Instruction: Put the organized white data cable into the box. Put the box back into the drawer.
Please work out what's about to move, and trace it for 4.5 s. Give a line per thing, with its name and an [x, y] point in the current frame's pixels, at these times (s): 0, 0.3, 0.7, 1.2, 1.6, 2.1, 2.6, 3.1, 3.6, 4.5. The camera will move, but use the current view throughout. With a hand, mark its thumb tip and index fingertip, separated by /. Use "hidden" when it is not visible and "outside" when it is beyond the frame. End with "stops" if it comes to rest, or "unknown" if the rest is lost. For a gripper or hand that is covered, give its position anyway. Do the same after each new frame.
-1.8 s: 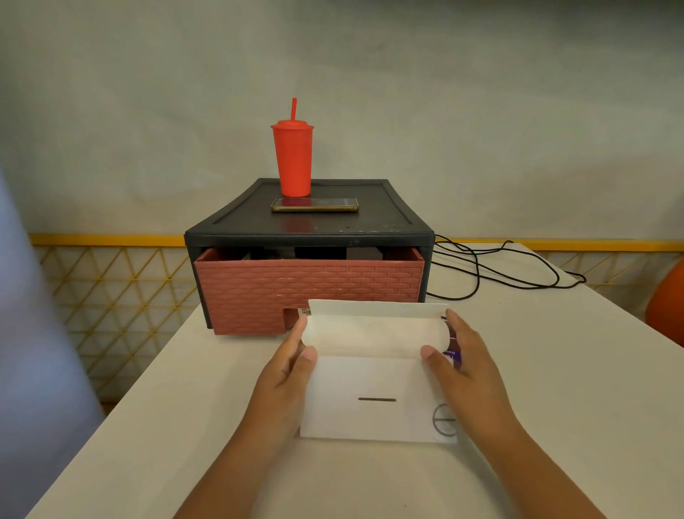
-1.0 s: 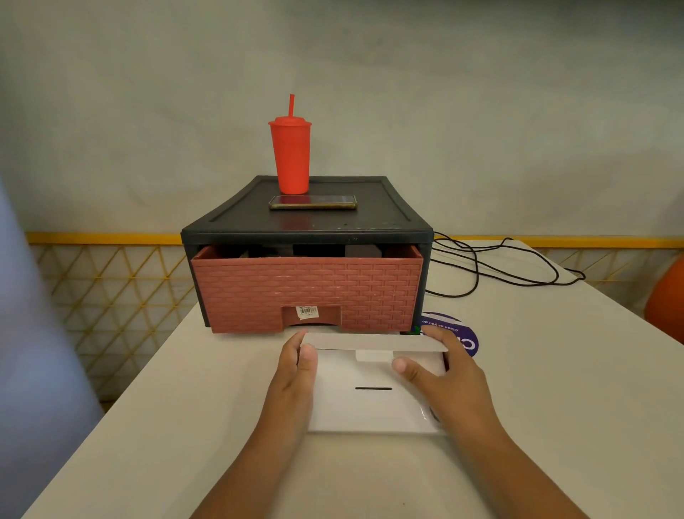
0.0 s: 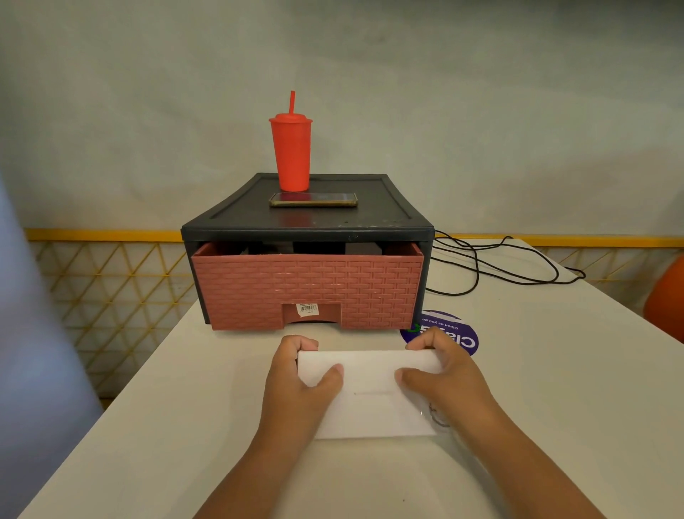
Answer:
white cardboard box: [372, 393] [383, 393] [464, 380] [505, 363] [502, 364] [489, 367] [489, 367] [489, 367] [489, 367] [506, 324]
red-brown woven-pattern plastic drawer: [308, 287] [308, 287] [308, 287] [308, 287] [308, 287] [308, 285] [309, 288] [308, 301] [298, 369] [305, 369]
left hand: [338, 365]/[321, 350] [360, 371]/[326, 352] [435, 364]/[417, 326] [486, 319]/[453, 291] [482, 316]/[452, 307] [301, 269]/[312, 298] [285, 271]/[304, 300] [279, 287]/[303, 310] [257, 366]/[298, 382] [442, 390]/[450, 383]
right hand: [396, 378]/[408, 358] [403, 379]/[410, 348] [486, 386]/[499, 335] [546, 352]/[522, 331] [547, 344]/[507, 334] [554, 338]/[537, 323] [411, 235]/[407, 220] [411, 226]/[413, 225] [415, 229]/[415, 226] [531, 343]/[542, 280]

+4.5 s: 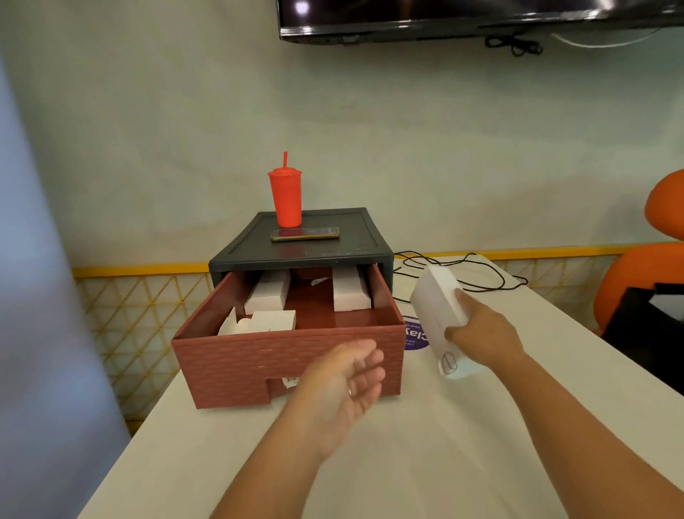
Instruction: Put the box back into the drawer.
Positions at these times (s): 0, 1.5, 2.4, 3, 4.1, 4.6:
white cardboard box: [440, 319] [342, 282] [362, 325] [360, 319] [349, 273] [349, 273]
red-brown woven-pattern plastic drawer: [291, 353] [291, 353] [291, 353] [291, 353] [299, 334] [303, 306]
left hand: [374, 346]/[381, 345] [330, 270]/[330, 275] [364, 352]/[340, 311] [350, 344]/[345, 309] [295, 319]/[288, 329] [300, 289]/[297, 293]
right hand: [449, 328]/[458, 287] [368, 266]/[365, 273] [388, 296]/[376, 288] [387, 297]/[378, 289] [385, 320]/[383, 310] [373, 290]/[375, 281]

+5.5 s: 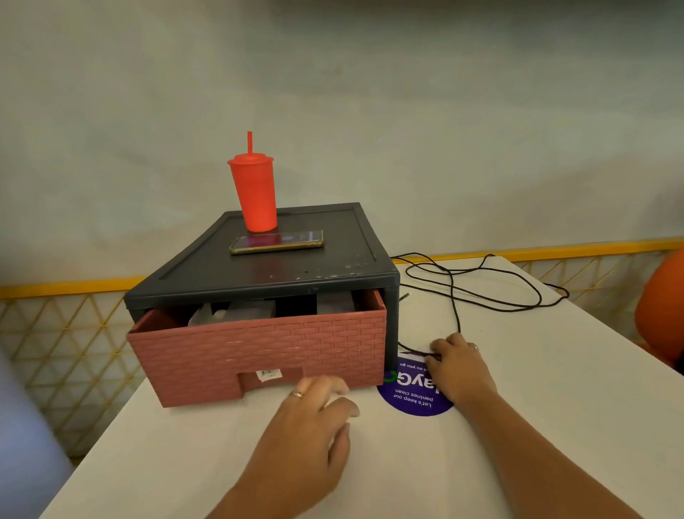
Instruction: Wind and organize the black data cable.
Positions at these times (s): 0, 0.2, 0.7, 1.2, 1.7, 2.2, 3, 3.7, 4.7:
black data cable: [460, 294] [467, 305] [469, 392] outside outside outside [293, 493] [287, 463] [322, 501]
left hand: [345, 427]/[357, 418] [387, 449]/[406, 427] outside outside [251, 429]/[281, 380] [327, 468]/[361, 471] [244, 446]/[299, 404] [311, 443]/[297, 391] [286, 436]/[338, 416]
right hand: [422, 354]/[431, 337] [451, 391]/[451, 389] outside outside outside outside [326, 467]/[311, 437] [328, 507]/[318, 491] [357, 435]/[337, 437]

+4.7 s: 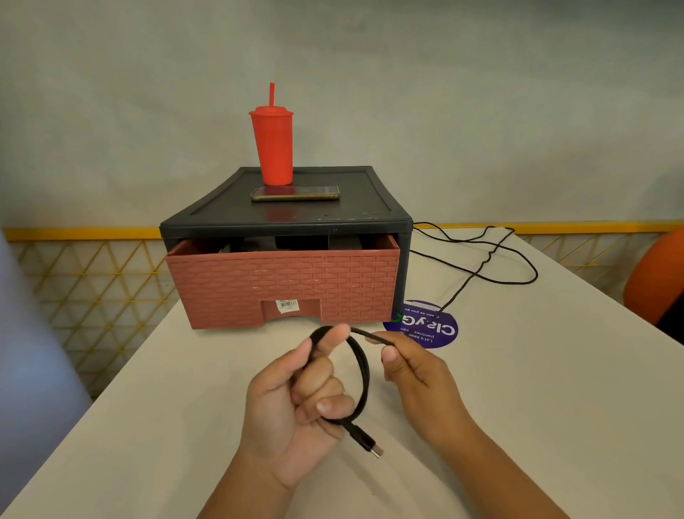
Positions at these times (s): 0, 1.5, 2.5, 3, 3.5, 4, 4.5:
black data cable: [347, 380] [324, 371] [360, 413] [392, 367] [381, 363] [381, 357] [380, 365]
left hand: [318, 332]/[362, 319] [292, 337]/[325, 317] [351, 352]/[351, 386] [396, 401]/[375, 349] [342, 364]/[378, 347] [365, 356]/[374, 340] [364, 360]/[356, 339]
right hand: [376, 340]/[359, 340] [357, 358]/[353, 305] [360, 343]/[348, 387] [418, 319]/[420, 358] [408, 316]/[404, 358] [419, 325]/[399, 346] [414, 324]/[395, 357]

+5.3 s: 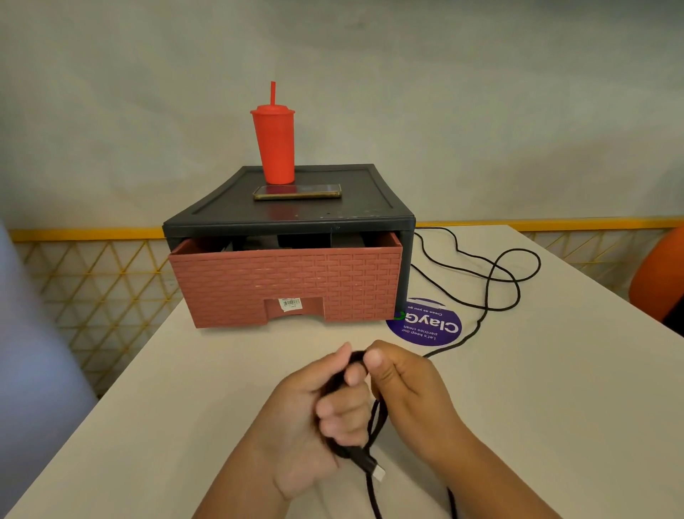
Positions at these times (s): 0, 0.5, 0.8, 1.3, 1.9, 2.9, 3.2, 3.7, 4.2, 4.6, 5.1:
black data cable: [361, 412] [313, 357] [321, 354] [323, 361] [309, 347] [358, 410] [393, 421] [281, 364] [296, 364] [290, 357] [313, 372]
left hand: [365, 347]/[364, 382] [304, 323]/[307, 296] [328, 326]/[331, 287] [359, 366]/[358, 329] [349, 352]/[332, 353] [358, 378]/[337, 415] [392, 411]/[362, 438] [253, 315]/[250, 348] [279, 324]/[293, 353] [272, 322]/[296, 340] [298, 335]/[322, 344]
right hand: [360, 345]/[346, 381] [332, 389]/[324, 381] [341, 421]/[319, 406] [410, 384]/[395, 393] [461, 342]/[456, 323] [496, 281]/[519, 313] [553, 160]/[580, 178] [400, 330]/[422, 327] [391, 366]/[367, 317] [336, 357]/[319, 348] [377, 331]/[361, 350]

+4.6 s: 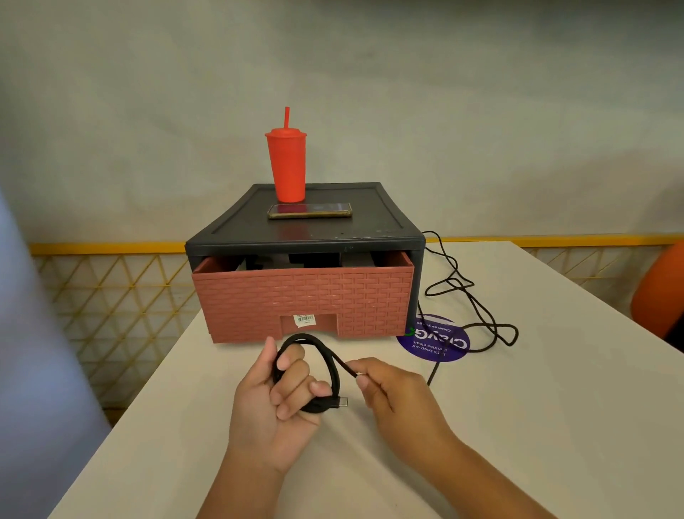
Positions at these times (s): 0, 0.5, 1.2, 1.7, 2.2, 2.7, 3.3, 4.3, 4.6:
black data cable: [312, 373] [335, 388] [319, 363] [347, 374] [381, 406] [302, 368] [253, 361] [253, 369] [273, 365]
left hand: [294, 339]/[321, 357] [322, 353]/[344, 362] [313, 348]/[322, 323] [377, 381]/[370, 390] [368, 389]/[375, 410] [276, 337]/[319, 336] [239, 347]/[272, 334] [219, 347]/[233, 352] [248, 353]/[254, 346]
right hand: [354, 373]/[338, 364] [394, 349]/[380, 366] [340, 410]/[319, 392] [368, 399]/[367, 398] [471, 334]/[474, 348] [478, 339]/[482, 350] [470, 367]/[461, 329] [580, 341]/[617, 282] [443, 349]/[448, 361]

